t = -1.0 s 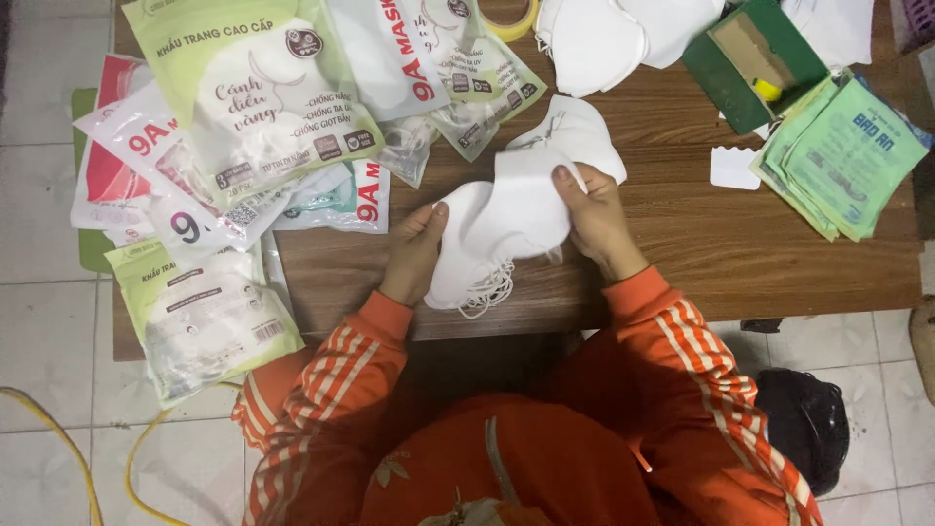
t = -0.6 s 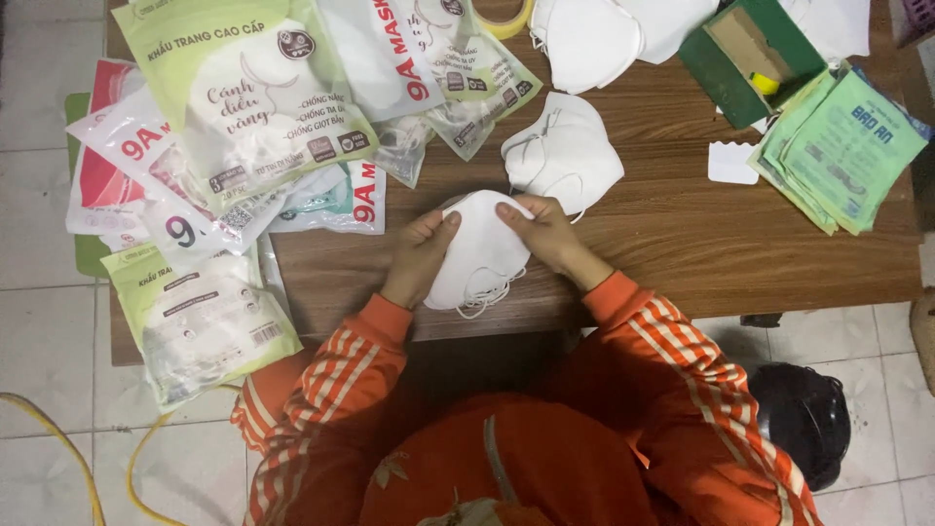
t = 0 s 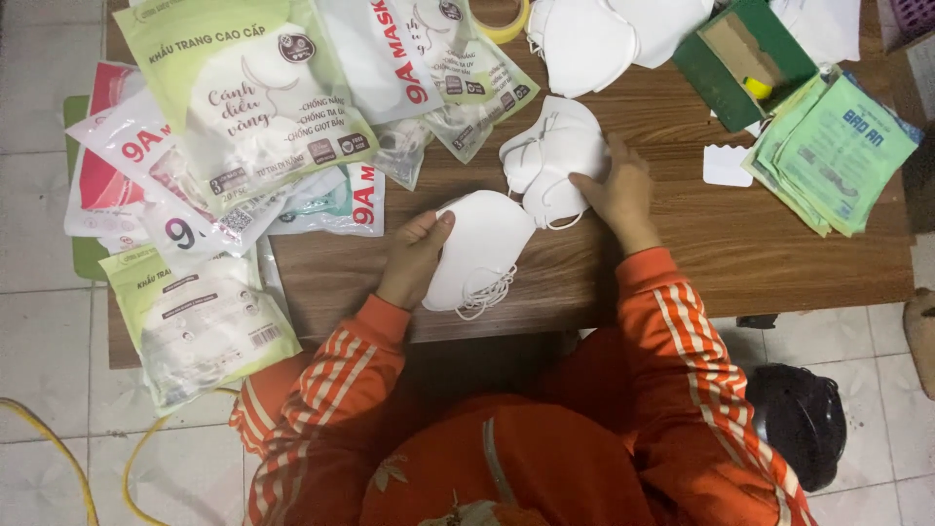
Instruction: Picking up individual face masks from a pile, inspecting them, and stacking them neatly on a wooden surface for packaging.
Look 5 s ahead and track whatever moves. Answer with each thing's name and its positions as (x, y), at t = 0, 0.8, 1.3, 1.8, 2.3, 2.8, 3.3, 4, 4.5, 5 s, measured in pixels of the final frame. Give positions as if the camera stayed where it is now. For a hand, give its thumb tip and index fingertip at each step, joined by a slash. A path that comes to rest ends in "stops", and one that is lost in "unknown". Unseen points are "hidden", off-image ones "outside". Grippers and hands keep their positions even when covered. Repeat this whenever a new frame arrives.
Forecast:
white face mask: (565, 168) (500, 232) (478, 246) (480, 249) (479, 249) (479, 249) hidden hidden hidden hidden
white face mask: hidden (571, 143) (571, 143) (564, 169) (564, 171) (564, 174) (535, 220) (480, 246) stops
right hand: (572, 177)/(611, 137) (520, 194)/(525, 186) (538, 170)/(542, 162) (569, 173)/(606, 136) (583, 173)/(607, 140) (597, 167)/(605, 152) (555, 179)/(554, 174) (504, 211)/(505, 210) (578, 178)/(605, 148) (580, 177)/(607, 149)

